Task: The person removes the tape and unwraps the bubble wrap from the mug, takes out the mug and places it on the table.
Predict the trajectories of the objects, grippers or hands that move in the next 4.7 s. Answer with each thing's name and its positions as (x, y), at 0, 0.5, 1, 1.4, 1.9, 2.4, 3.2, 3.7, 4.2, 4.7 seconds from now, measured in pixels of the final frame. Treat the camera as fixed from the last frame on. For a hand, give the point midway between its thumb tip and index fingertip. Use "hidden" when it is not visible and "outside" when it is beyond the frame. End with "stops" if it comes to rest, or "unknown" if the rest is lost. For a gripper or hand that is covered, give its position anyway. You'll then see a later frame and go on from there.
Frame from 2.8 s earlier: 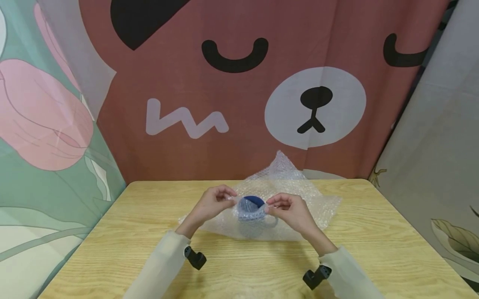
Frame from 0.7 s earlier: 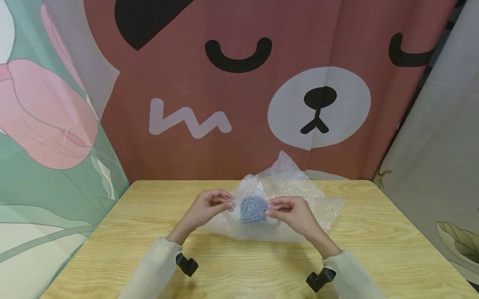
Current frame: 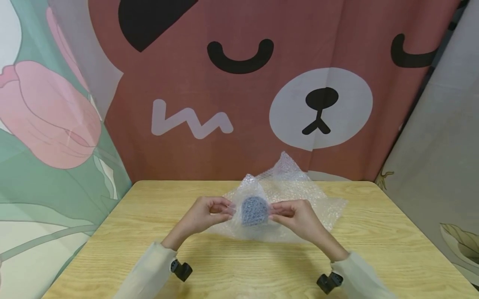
clear bubble wrap sheet: (268, 208) (268, 210) (269, 211) (270, 212) (268, 216) (264, 220) (262, 225) (261, 228) stops
left hand: (235, 214) (234, 218) (232, 220) (230, 228) (228, 245) (227, 260) (234, 247) (233, 256) (231, 265) (230, 271)
right hand: (271, 214) (274, 218) (275, 220) (275, 229) (275, 247) (273, 263) (270, 252) (270, 264) (271, 267) (272, 269)

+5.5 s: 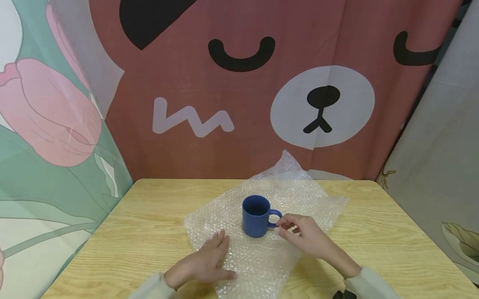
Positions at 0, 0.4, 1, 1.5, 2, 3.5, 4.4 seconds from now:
right hand: (278, 230) (280, 212) (276, 206) (271, 208) (272, 211) (273, 214) (276, 215)

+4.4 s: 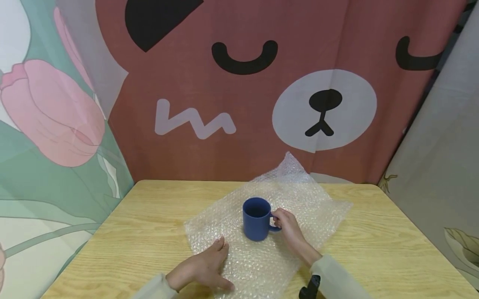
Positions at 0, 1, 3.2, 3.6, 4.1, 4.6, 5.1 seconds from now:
blue mug: (257, 218) (271, 211) (343, 198) (357, 198) (356, 193) (357, 196) (349, 199)
left hand: (232, 267) (228, 259) (206, 258) stops
right hand: (277, 218) (293, 212) (376, 201) (387, 200) (382, 194) (383, 197) (371, 197)

